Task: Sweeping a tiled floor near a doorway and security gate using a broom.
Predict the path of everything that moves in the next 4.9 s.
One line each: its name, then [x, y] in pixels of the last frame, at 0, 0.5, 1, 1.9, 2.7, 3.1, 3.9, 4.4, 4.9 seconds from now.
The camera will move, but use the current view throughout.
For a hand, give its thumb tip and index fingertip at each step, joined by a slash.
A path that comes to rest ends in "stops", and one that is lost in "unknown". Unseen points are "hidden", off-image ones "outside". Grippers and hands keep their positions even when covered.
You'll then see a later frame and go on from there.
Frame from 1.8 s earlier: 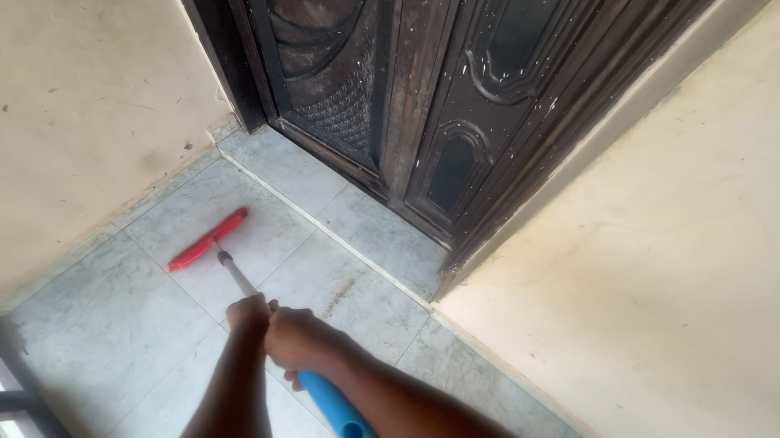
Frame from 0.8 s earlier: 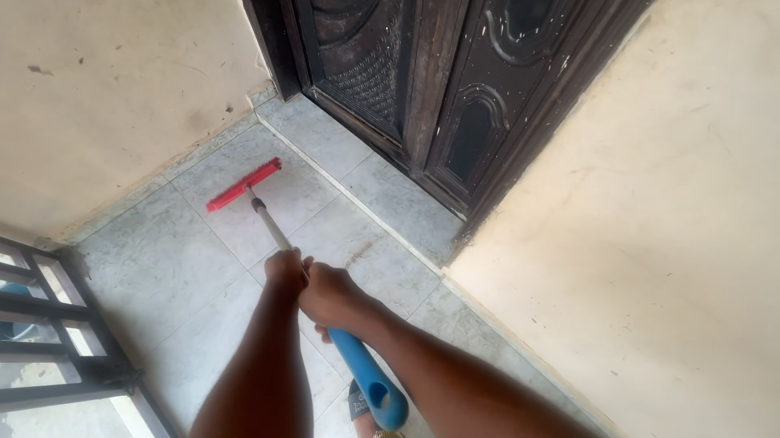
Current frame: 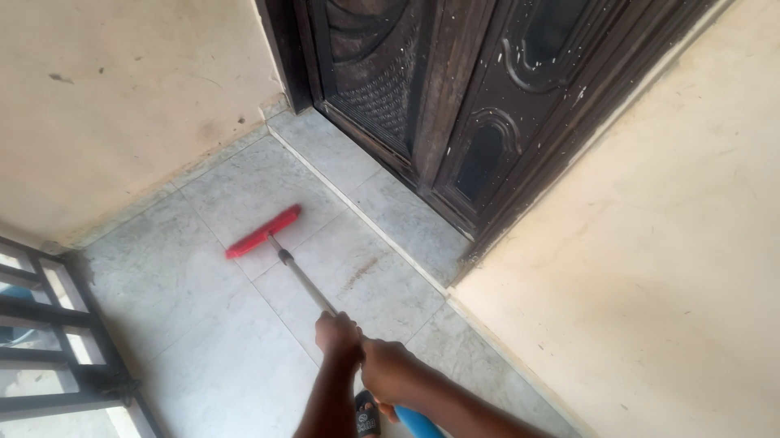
broom with red head and blue grip: [317, 297] [278, 246] [300, 266] [282, 271] [281, 244] [294, 288] [299, 254] [301, 258] [294, 255]
left hand: [340, 316]/[343, 314] [301, 262]/[304, 270] [321, 286]/[323, 290] [298, 288]/[301, 292] [293, 261]/[301, 270] [311, 307]/[316, 310] [315, 270]/[321, 275] [319, 278]/[324, 279] [312, 275]/[315, 277]
right hand: [371, 366]/[363, 362] [301, 290]/[310, 317] [306, 303]/[321, 321] [305, 317]/[297, 332] [301, 276]/[291, 290] [326, 334]/[317, 350] [324, 288]/[319, 308] [332, 300]/[328, 317] [321, 289]/[316, 307]

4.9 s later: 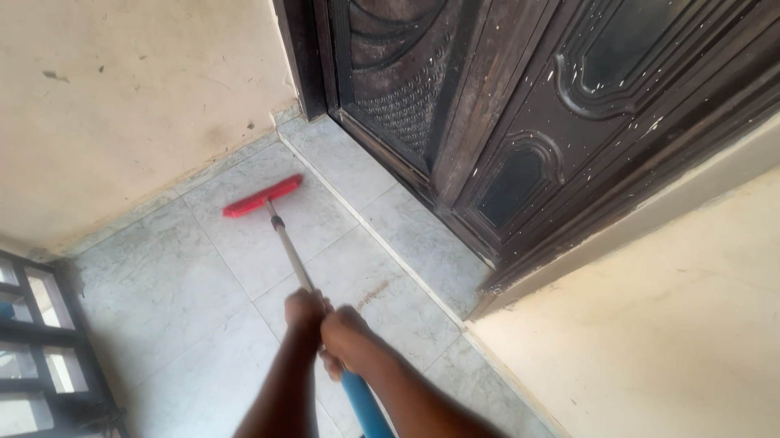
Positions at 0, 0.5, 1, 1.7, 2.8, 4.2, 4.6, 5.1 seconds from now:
broom with red head and blue grip: [301, 275] [340, 319] [328, 260] [324, 262] [301, 236] [309, 277] [312, 239] [314, 230]
left hand: [318, 294]/[321, 297] [361, 340]/[364, 342] [345, 273]/[347, 276] [349, 281]/[347, 279] [322, 249]/[321, 250] [331, 287]/[332, 288] [306, 235]/[312, 238] [305, 219]/[298, 212]
right hand: [331, 317]/[325, 336] [387, 385]/[384, 402] [367, 319]/[364, 325] [365, 313]/[362, 329] [335, 258]/[331, 284] [355, 313]/[346, 317] [335, 251]/[332, 265] [289, 238]/[294, 209]

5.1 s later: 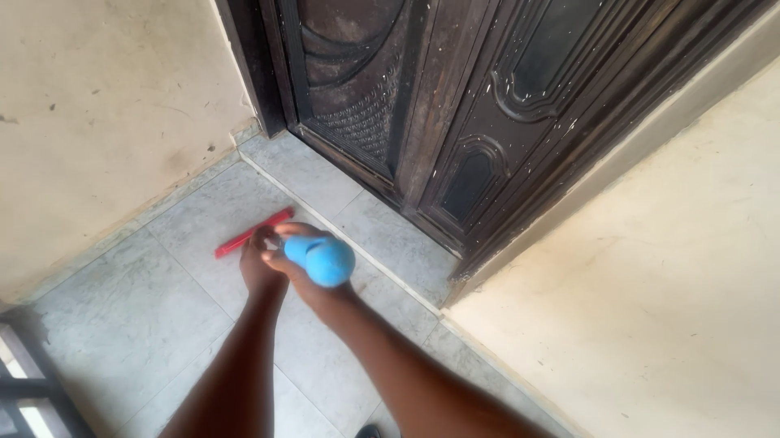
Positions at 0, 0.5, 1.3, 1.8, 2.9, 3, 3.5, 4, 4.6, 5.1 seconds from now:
broom with red head and blue grip: [292, 248] [313, 272] [315, 250] [347, 294] [312, 304] [267, 283] [298, 320] [314, 363] [312, 280] [325, 352]
left hand: [281, 238]/[273, 232] [284, 245]/[288, 243] [300, 225]/[320, 243] [340, 285]/[338, 285] [279, 270]/[291, 268] [272, 277]/[284, 274] [306, 299]/[311, 284] [405, 333]/[425, 330] [284, 280]/[288, 281] [274, 309]/[280, 313]
right hand: [270, 258]/[272, 230] [272, 252]/[283, 265] [284, 225]/[295, 240] [376, 286]/[373, 311] [299, 283]/[309, 297] [276, 286]/[290, 302] [274, 323]/[294, 332] [278, 357]/[301, 371] [285, 294]/[295, 290] [309, 360]/[326, 360]

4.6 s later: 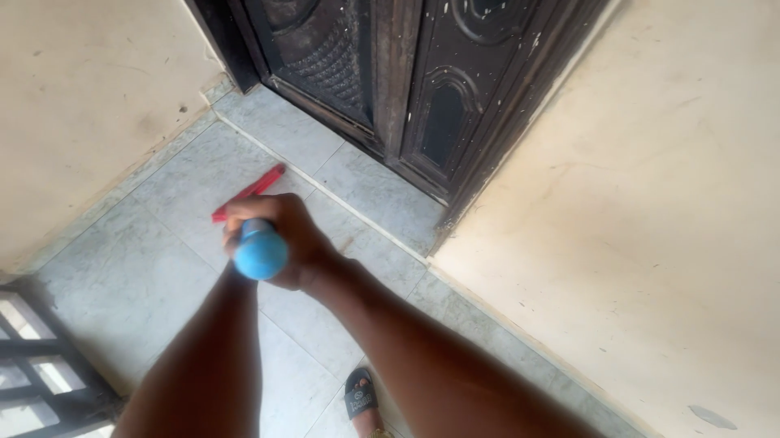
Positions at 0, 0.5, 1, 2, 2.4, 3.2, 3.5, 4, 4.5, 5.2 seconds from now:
broom with red head and blue grip: [256, 234] [270, 303] [271, 255] [397, 236] [390, 222] [344, 217] [371, 209] [484, 231] [507, 258] [491, 272]
left hand: [231, 235]/[237, 236] [224, 265]/[232, 268] [228, 263]/[240, 273] [381, 226]/[366, 223] [384, 219]/[371, 221] [316, 221]/[308, 231] [340, 225]/[332, 239] [421, 256]/[416, 264] [443, 258]/[437, 260] [444, 255]/[429, 260]
right hand: [218, 246]/[232, 243] [235, 309]/[254, 308] [233, 266]/[253, 271] [395, 270]/[404, 276] [401, 268]/[411, 268] [316, 235]/[328, 251] [350, 233]/[365, 251] [500, 290]/[525, 313] [536, 310]/[549, 326] [515, 317]/[526, 332]

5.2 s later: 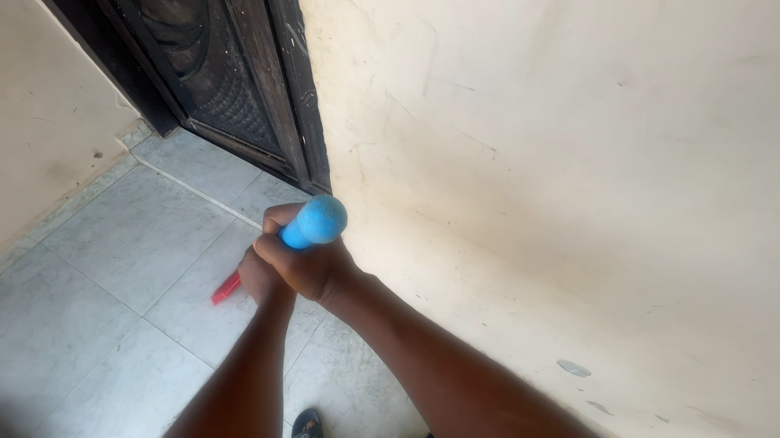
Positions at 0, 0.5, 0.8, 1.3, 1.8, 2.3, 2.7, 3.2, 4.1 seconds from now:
broom with red head and blue grip: [300, 232] [325, 232] [322, 243] [282, 276] [298, 280] [285, 288] [285, 258] [289, 274] [329, 252]
left hand: [287, 232]/[281, 240] [310, 244]/[300, 249] [317, 251]/[305, 253] [292, 263]/[297, 268] [292, 273]/[291, 280] [281, 264]/[278, 279] [286, 251]/[273, 257] [320, 257]/[301, 266] [309, 255]/[300, 266]
right hand: [257, 244]/[271, 255] [291, 247]/[302, 257] [291, 261]/[300, 262] [242, 296]/[258, 309] [247, 304]/[260, 318] [225, 299]/[241, 320] [234, 275]/[242, 284] [245, 294]/[260, 309] [291, 276]/[306, 282]

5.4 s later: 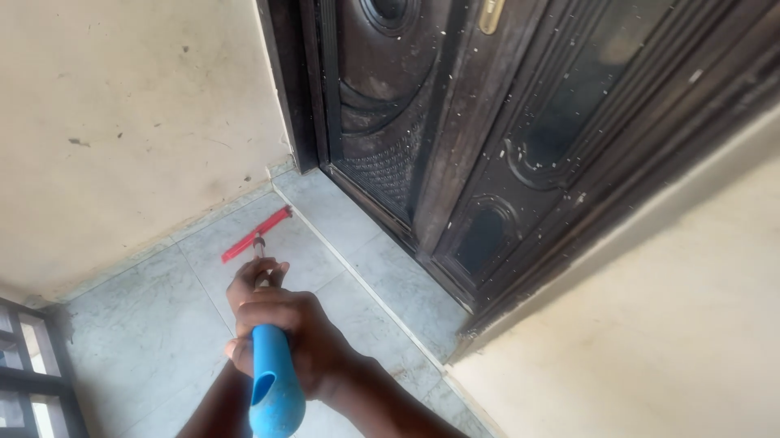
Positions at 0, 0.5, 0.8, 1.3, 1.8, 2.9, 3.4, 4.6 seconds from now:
broom with red head and blue grip: [269, 341] [276, 294] [273, 293] [252, 253] [220, 224] [195, 195] [195, 148] [237, 146]
left hand: [246, 312]/[281, 279] [273, 262]/[264, 265] [268, 282]/[260, 270] [253, 239]/[248, 222] [219, 205]/[215, 207] [189, 182]/[196, 188] [171, 166]/[185, 167] [230, 162]/[233, 169]
right hand: [237, 352]/[256, 347] [225, 284]/[242, 270] [224, 283]/[248, 287] [209, 254]/[222, 243] [163, 204]/[175, 199] [132, 161]/[144, 159] [158, 135]/[167, 130] [191, 102]/[206, 115]

